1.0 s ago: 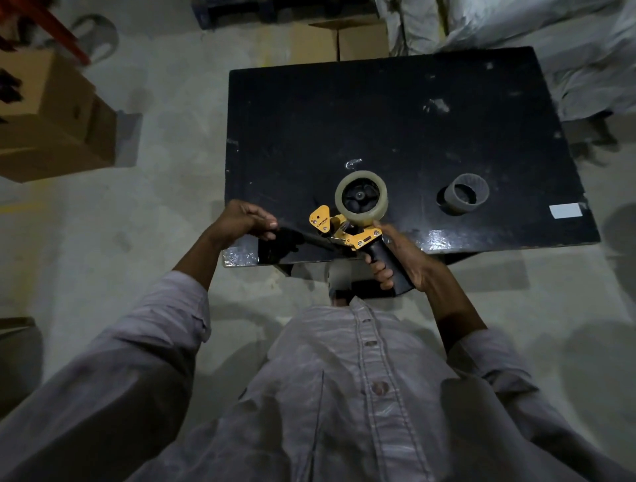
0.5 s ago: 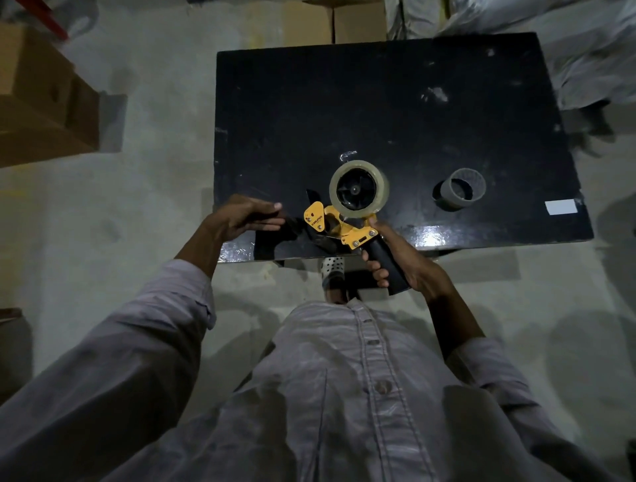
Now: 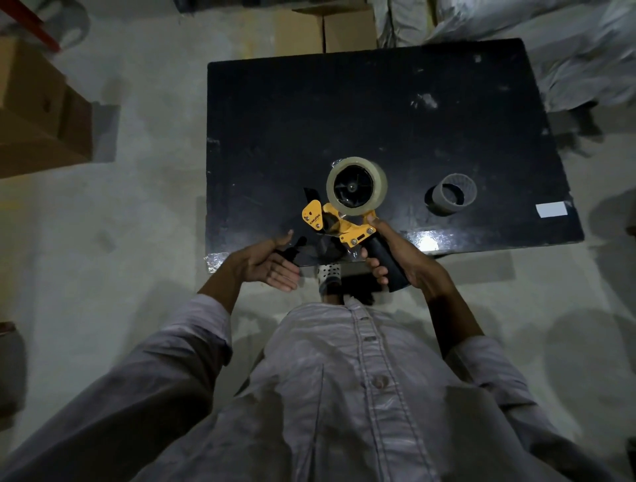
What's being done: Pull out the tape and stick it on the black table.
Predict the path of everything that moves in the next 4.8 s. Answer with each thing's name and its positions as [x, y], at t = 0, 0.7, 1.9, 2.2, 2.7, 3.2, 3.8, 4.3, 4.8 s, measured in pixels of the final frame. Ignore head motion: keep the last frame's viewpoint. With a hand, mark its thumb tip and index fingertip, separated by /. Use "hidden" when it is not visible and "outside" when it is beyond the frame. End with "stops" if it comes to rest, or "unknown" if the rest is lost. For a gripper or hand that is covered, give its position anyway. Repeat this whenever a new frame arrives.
yellow tape dispenser with clear tape roll: [351, 213] [351, 203] [321, 213] [317, 217] [317, 215] [316, 213] [341, 240] [370, 275] [374, 277]
strip of clear tape: [316, 254] [321, 251] [284, 192] [287, 193] [286, 194] [284, 194] [296, 207] [306, 218] [309, 221]
left hand: [297, 233]/[297, 272] [302, 244]/[302, 256] [285, 186]/[278, 196] [284, 190]/[261, 203] [276, 222]/[264, 204] [280, 245]/[261, 221] [281, 241]/[260, 220] [289, 251]/[272, 228] [292, 259]/[272, 234]
right hand: [368, 213]/[367, 252] [369, 204]/[368, 244] [326, 237]/[333, 255] [329, 237]/[330, 243] [327, 236]/[327, 245] [326, 230]/[330, 237] [354, 259]/[359, 272] [380, 296]/[385, 308] [382, 299]/[383, 319]

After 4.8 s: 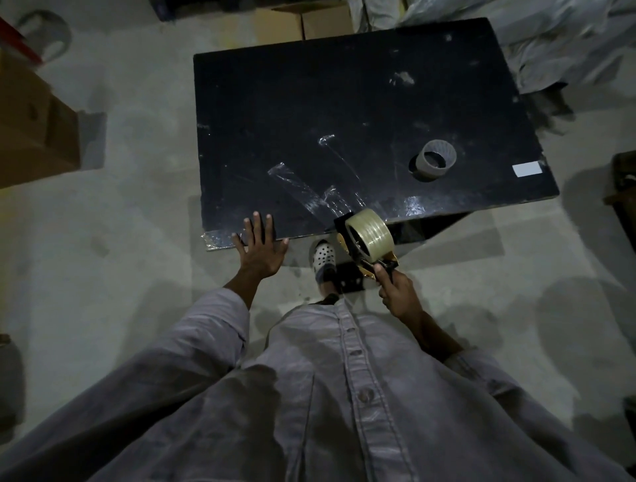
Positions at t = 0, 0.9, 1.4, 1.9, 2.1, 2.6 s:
yellow tape dispenser with clear tape roll: [366, 241] [392, 276] [408, 250] [368, 182] [359, 166] [346, 172]
left hand: [287, 234]/[266, 212] [288, 240]/[268, 215] [307, 246]/[286, 223] [303, 209]/[278, 188] [298, 191]/[270, 174] [306, 182]/[279, 161]
right hand: [375, 260]/[378, 282] [393, 278]/[382, 307] [406, 269]/[397, 292] [368, 203]/[395, 209] [362, 184]/[388, 191] [356, 188]/[382, 180]

